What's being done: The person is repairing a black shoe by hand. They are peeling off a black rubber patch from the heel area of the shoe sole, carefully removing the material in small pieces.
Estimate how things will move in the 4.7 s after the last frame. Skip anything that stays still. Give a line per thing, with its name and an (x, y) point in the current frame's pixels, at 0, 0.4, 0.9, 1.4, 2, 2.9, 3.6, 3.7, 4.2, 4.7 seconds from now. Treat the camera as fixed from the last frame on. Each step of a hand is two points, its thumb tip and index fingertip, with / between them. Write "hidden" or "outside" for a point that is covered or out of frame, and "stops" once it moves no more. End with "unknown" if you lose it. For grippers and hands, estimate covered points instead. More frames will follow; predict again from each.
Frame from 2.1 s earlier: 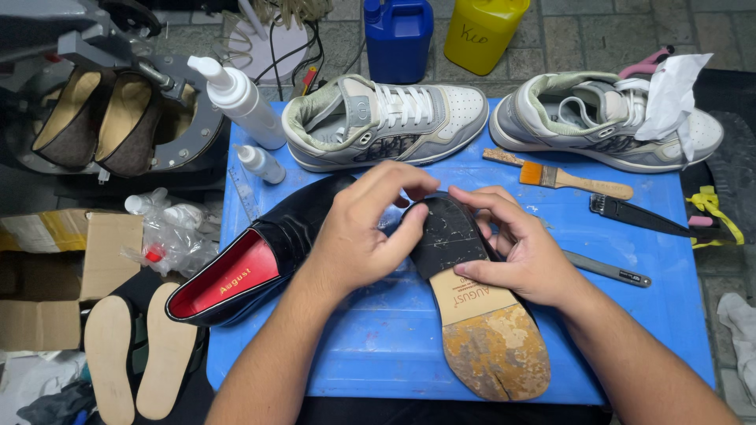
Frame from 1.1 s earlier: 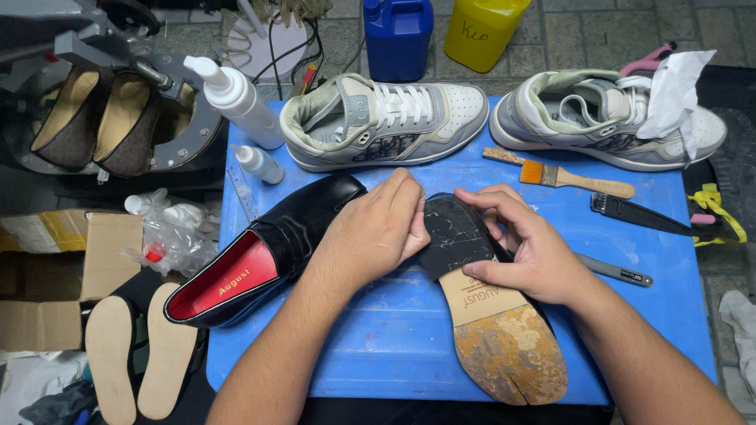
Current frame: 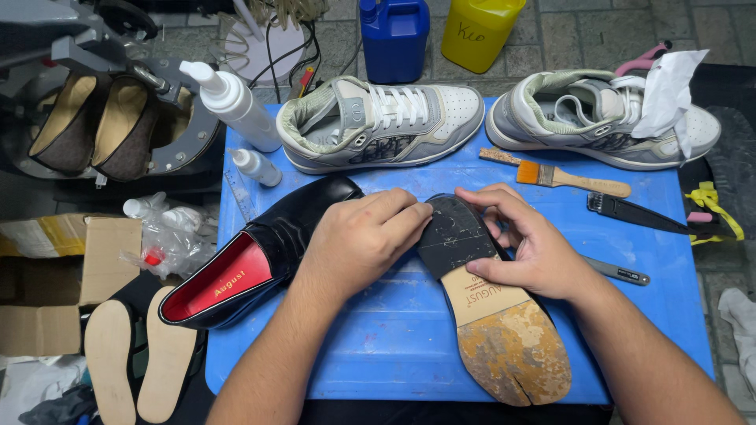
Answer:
black loafer with worn tan sole and black heel patch: (491, 300) (496, 299) (518, 307) (509, 302) (510, 298) (512, 295) (514, 295) (514, 295) (508, 295) (510, 290)
left hand: (427, 227)/(423, 211) (427, 222)/(419, 207) (440, 229)/(431, 216) (443, 224)/(432, 217) (444, 219)/(441, 203) (460, 218)/(448, 210) (456, 210)/(442, 207) (455, 210)/(441, 206) (435, 204)/(437, 190) (457, 208)/(455, 197)
right hand: (470, 272)/(456, 198) (476, 276)/(458, 203) (486, 268)/(464, 209) (452, 236)/(451, 209) (462, 211)/(460, 205) (470, 205)/(470, 198) (468, 204)/(471, 200) (469, 203)/(472, 199) (471, 202)/(472, 198) (473, 197)/(478, 194)

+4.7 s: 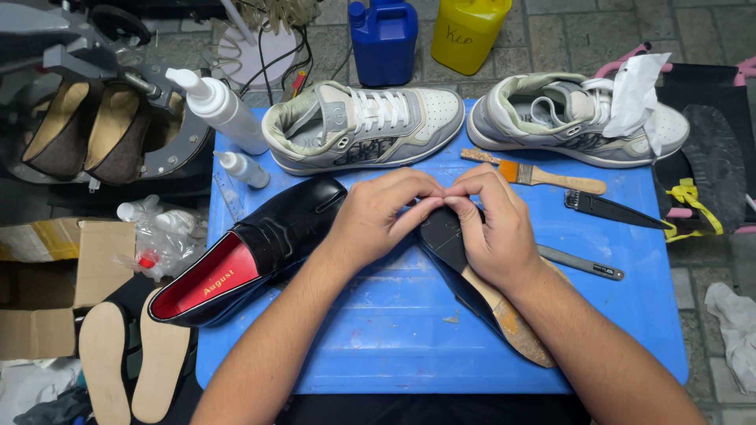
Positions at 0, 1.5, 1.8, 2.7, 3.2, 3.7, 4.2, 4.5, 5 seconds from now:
left hand: (437, 206)/(434, 195) (462, 162)/(456, 148) (427, 174)/(425, 162) (452, 198)/(451, 198) (469, 189)/(458, 178) (473, 187)/(467, 173) (447, 210)/(454, 196) (458, 199)/(457, 193) (464, 197)/(457, 176)
right hand: (452, 195)/(456, 193) (461, 204)/(464, 190) (450, 214)/(456, 201) (494, 172)/(495, 172) (485, 183)/(485, 182) (465, 198)/(469, 192) (498, 180)/(494, 189) (494, 177)/(493, 195) (487, 185)/(487, 183)

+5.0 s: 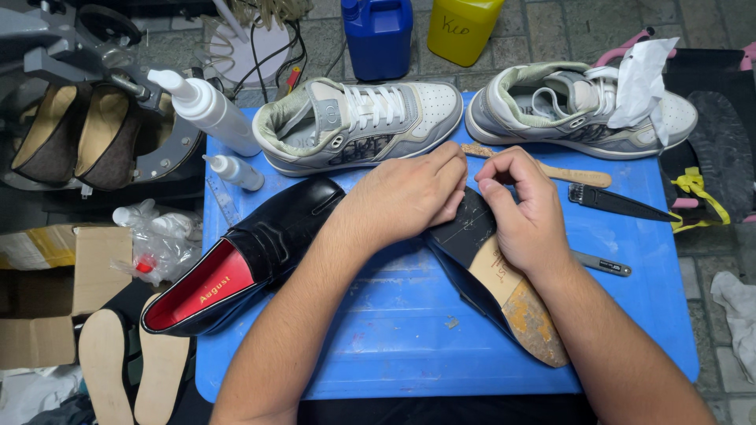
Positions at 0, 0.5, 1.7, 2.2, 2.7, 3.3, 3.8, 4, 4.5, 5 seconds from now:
black loafer with worn tan sole and black heel patch: (495, 279) (495, 281) (494, 280) (507, 275) (417, 301) (423, 310) (432, 310) stops
grey utility knife: (593, 262) (593, 262) (593, 262) (593, 262) (523, 239) (528, 217) (555, 220) (561, 221) (553, 214) (555, 215)
left hand: (462, 196)/(455, 175) (468, 187)/(457, 169) (447, 222)/(423, 201) (433, 197)/(432, 200) (433, 247)/(433, 193) (450, 276)/(461, 214) (469, 274)/(490, 225) stops
right hand: (486, 184)/(486, 181) (464, 200)/(471, 184) (486, 174)/(490, 189) (464, 223)/(456, 194) (516, 254)/(521, 221) (499, 229)/(493, 214) (508, 246)/(498, 231) (508, 243)/(490, 222) (498, 240)/(481, 219) (501, 243)/(479, 217)

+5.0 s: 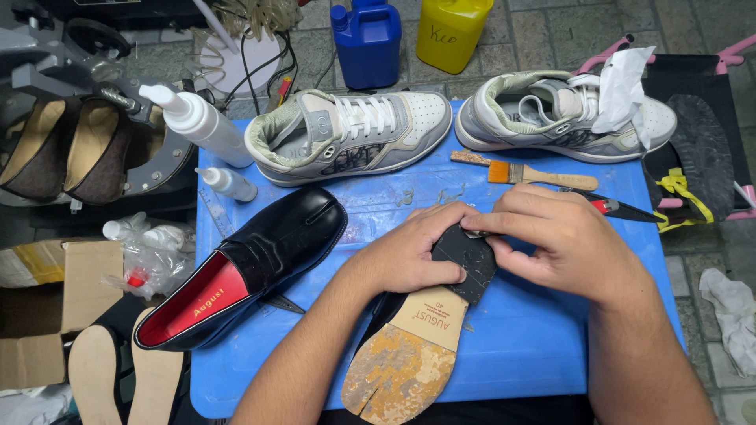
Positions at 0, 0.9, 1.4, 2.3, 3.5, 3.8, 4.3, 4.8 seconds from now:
black loafer with worn tan sole and black heel patch: (425, 320) (424, 319) (424, 319) (421, 323) (449, 296) (445, 300) (465, 302) (474, 307)
grey utility knife: (546, 220) (547, 214) (551, 218) (514, 196) (489, 218) (508, 211) (466, 236) (471, 237)
left hand: (460, 278)/(479, 229) (461, 279)/(479, 226) (460, 278)/(478, 230) (453, 240)/(451, 225) (451, 285)/(472, 237) (437, 262)/(433, 217) (433, 241)/(428, 191) (445, 250)/(434, 196)
right hand: (493, 249)/(471, 223) (499, 241)/(480, 218) (493, 256)/(469, 231) (491, 203)/(488, 178) (474, 221)/(470, 196) (481, 211)/(477, 188) (457, 245)/(446, 220) (457, 241)/(444, 211)

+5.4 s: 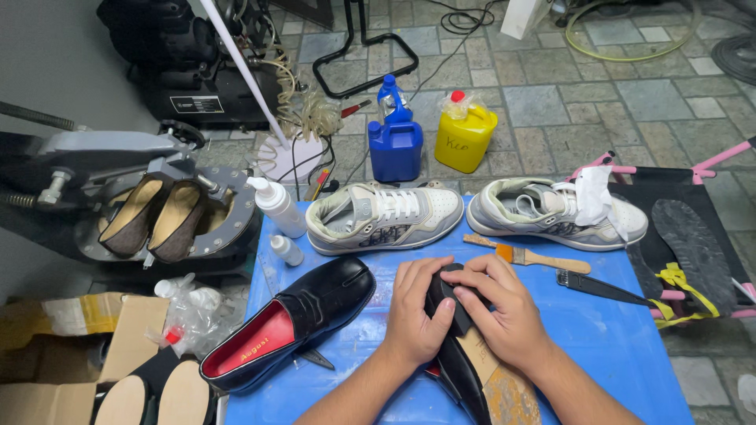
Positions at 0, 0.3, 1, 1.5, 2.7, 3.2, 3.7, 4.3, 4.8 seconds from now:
black loafer with worn tan sole and black heel patch: (476, 354) (479, 356) (476, 355) (470, 356) (500, 282) (510, 269) (510, 281) (515, 305) (511, 304)
left hand: (457, 302)/(447, 260) (455, 302)/(448, 260) (448, 297)/(444, 265) (409, 295)/(413, 285) (450, 303)/(425, 251) (424, 304)/(423, 249) (418, 302)/(418, 290) (420, 298)/(409, 292) (415, 297)/(409, 286)
right hand: (459, 295)/(448, 276) (461, 292)/(450, 275) (463, 287)/(453, 271) (476, 276)/(467, 258) (521, 280)/(526, 247) (441, 305)/(440, 255) (431, 309)/(436, 268) (430, 316)/(439, 274) (426, 309)/(427, 283)

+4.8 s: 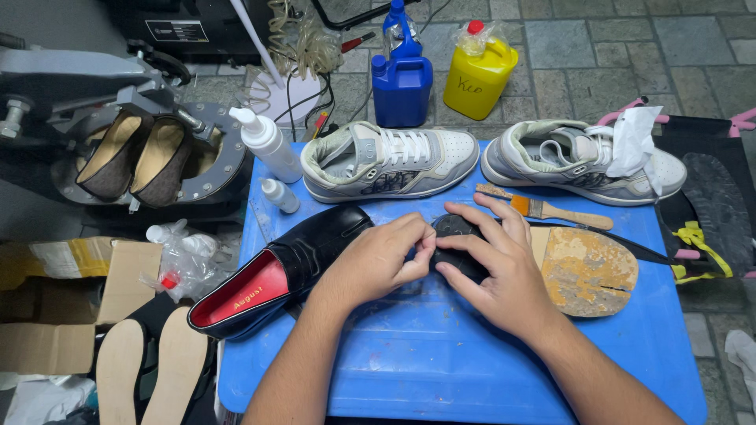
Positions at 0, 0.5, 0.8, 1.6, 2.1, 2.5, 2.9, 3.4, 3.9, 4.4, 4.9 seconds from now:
left hand: (428, 257)/(421, 245) (428, 257)/(421, 246) (422, 254)/(421, 239) (435, 253)/(434, 243) (437, 249)/(431, 231) (436, 253)/(429, 239) (429, 249)/(429, 235) (436, 256)/(436, 243) (440, 243)/(434, 234) (432, 229)/(424, 224) (441, 240)/(434, 230)
right hand: (440, 270)/(442, 243) (432, 264)/(435, 250) (445, 248)/(449, 244) (460, 239)/(459, 234) (448, 256)/(451, 234) (439, 256)/(448, 245) (440, 252)/(447, 241) (447, 247)/(453, 239) (454, 240)/(461, 239) (489, 228)/(482, 233) (487, 234)/(488, 233)

